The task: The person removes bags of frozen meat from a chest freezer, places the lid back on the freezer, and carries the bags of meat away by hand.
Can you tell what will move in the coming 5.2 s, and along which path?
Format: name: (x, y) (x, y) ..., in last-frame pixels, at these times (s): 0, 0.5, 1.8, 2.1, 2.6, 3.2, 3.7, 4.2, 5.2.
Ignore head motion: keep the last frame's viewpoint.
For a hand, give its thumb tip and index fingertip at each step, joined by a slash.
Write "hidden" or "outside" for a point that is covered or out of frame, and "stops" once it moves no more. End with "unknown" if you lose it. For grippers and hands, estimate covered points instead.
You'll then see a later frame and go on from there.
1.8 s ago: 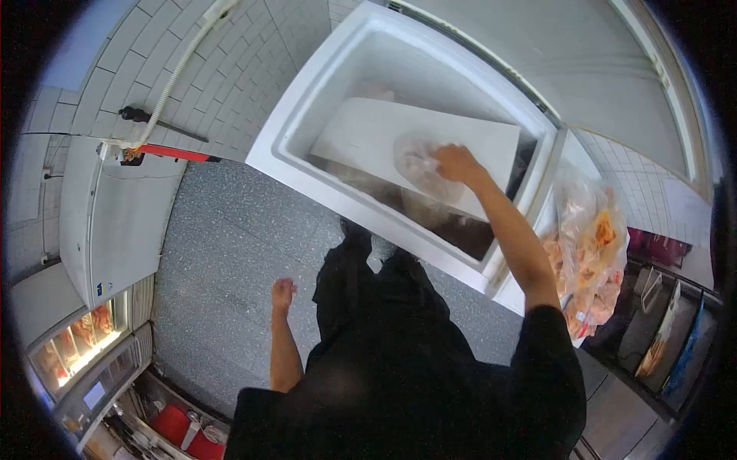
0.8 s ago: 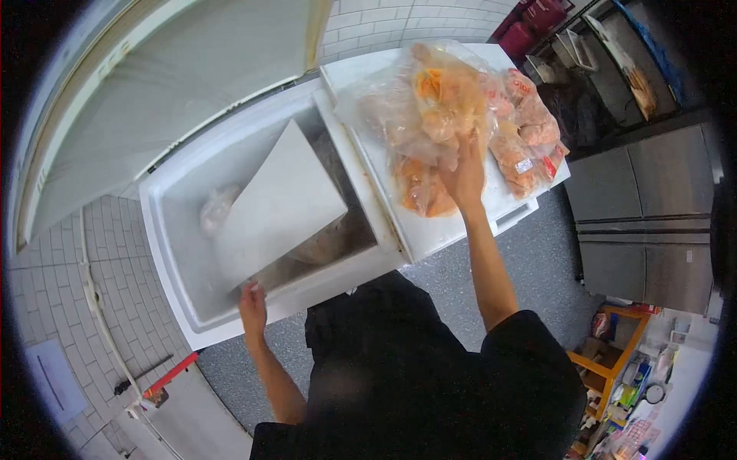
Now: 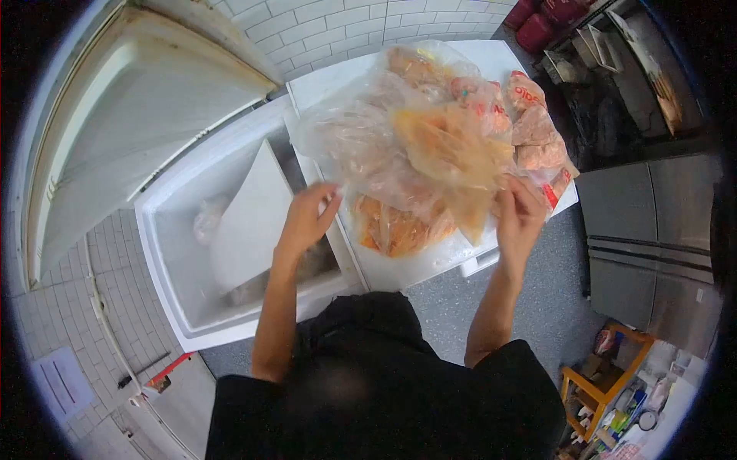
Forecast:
clear bag of yellow-orange food: (447, 152) (433, 245) (212, 259) stops
large translucent bag of pale meat: (355, 140) (355, 140) (355, 140) (375, 137) (333, 156) (231, 238) (222, 214) stops
clear bag of brown meat with yellow label: (417, 69) (417, 69) (417, 69) (417, 69) (417, 69) (417, 69) (417, 69) (417, 69) (265, 208)
left hand: (338, 199)/(338, 190) (298, 281)/(297, 272) (229, 342)/(228, 337) (249, 319)/(248, 313) (258, 319)/(255, 314) (229, 353)/(227, 348) (238, 335)/(236, 330) (326, 256)/(325, 246) (268, 317)/(263, 309)
right hand: (502, 186)/(500, 177) (483, 267)/(477, 252) (274, 271)/(278, 267) (369, 186)/(379, 163) (328, 163)/(321, 155) (203, 232)/(206, 231) (284, 264)/(287, 261) (481, 159)/(486, 156) (161, 203)/(159, 202)

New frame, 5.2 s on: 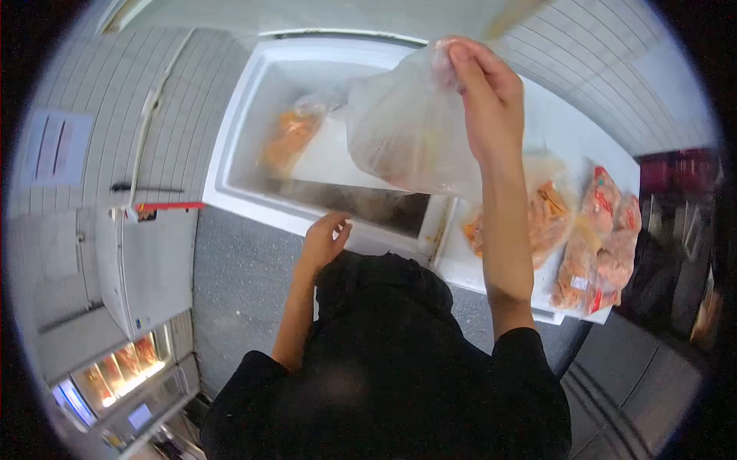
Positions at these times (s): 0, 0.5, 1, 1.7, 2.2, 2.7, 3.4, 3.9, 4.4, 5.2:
clear bag of brown meat with yellow label: (409, 136) (349, 113) (341, 110) (341, 110) (341, 110) (341, 110) (341, 110) (341, 110) hidden hidden
large clear bag of orange meat pieces: (539, 213) (539, 213) (522, 214) (506, 237) (463, 220) (346, 136) (308, 141) (308, 141) hidden hidden
white chest freezer lid: (334, 14) (334, 14) (334, 14) (334, 14) (334, 14) (334, 14) outside (358, 65) (339, 115) (336, 129)
left hand: (348, 227)/(349, 216) (287, 230)/(287, 221) (337, 225)/(339, 215) (511, 217)/(504, 201) (462, 154)/(454, 147) (312, 77)/(308, 79) (259, 192)/(258, 183) unknown
right hand: (453, 51)/(438, 47) (383, 100)/(380, 96) (517, 240)/(518, 242) (464, 262)/(463, 262) (394, 258)/(395, 259) (324, 153)/(326, 153) unknown

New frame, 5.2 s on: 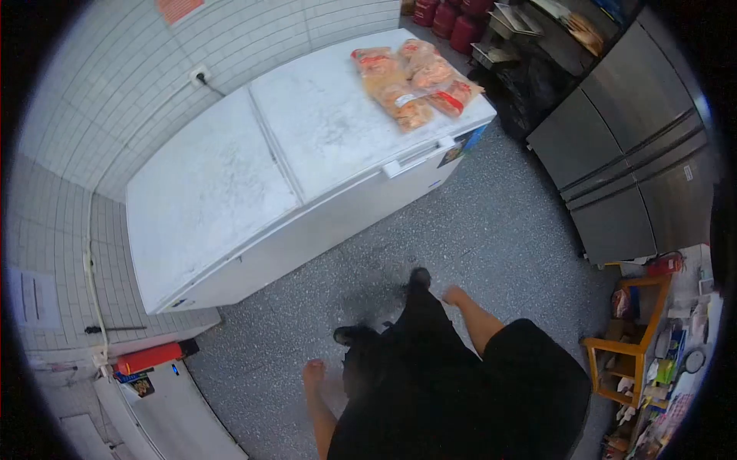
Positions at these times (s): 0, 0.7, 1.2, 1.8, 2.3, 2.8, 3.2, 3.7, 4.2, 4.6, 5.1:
bunch of three bags of frozen chicken: (389, 86) (389, 86) (389, 86) (404, 64) (416, 74) (384, 101) (388, 98) (392, 96) (407, 97) (431, 91) (465, 90)
pair of red-printed Sagala chicken bags: (438, 78) (438, 78) (438, 78) (436, 77) (439, 70) (435, 76) (430, 87) (437, 76) (491, 57) (516, 77) (506, 58)
left hand: (319, 360)/(322, 362) (408, 122)/(403, 118) (375, 75)/(351, 75) (385, 43)/(374, 42) (429, 64)/(419, 65) (395, 92)/(388, 86) (407, 89)/(401, 87) (424, 89)/(408, 89) (420, 89)/(414, 90) (445, 81)/(440, 83) (469, 69)/(476, 75)
right hand: (437, 295)/(440, 293) (515, 262)/(512, 265) (526, 188)/(524, 192) (471, 77)/(469, 79) (445, 65)/(444, 68) (441, 66)/(439, 69) (413, 66)/(409, 69) (438, 49)/(434, 56) (496, 41)/(490, 45) (516, 74)/(515, 78) (506, 57)/(512, 64)

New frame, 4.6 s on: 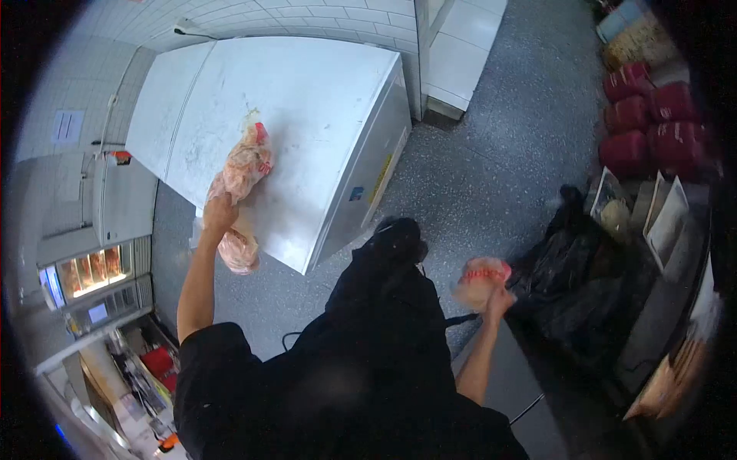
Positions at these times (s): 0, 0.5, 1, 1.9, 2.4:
bunch of three bags of frozen chicken: (240, 193) (282, 225) (401, 189) outside outside
pair of red-printed Sagala chicken bags: (481, 283) (551, 242) (600, 126) (609, 14) outside
left hand: (234, 204)/(228, 201) (290, 217)/(278, 232) (414, 166)/(404, 176) outside outside
right hand: (497, 279)/(496, 279) (564, 242)/(558, 258) (605, 127)/(606, 145) (615, 21)/(618, 30) outside

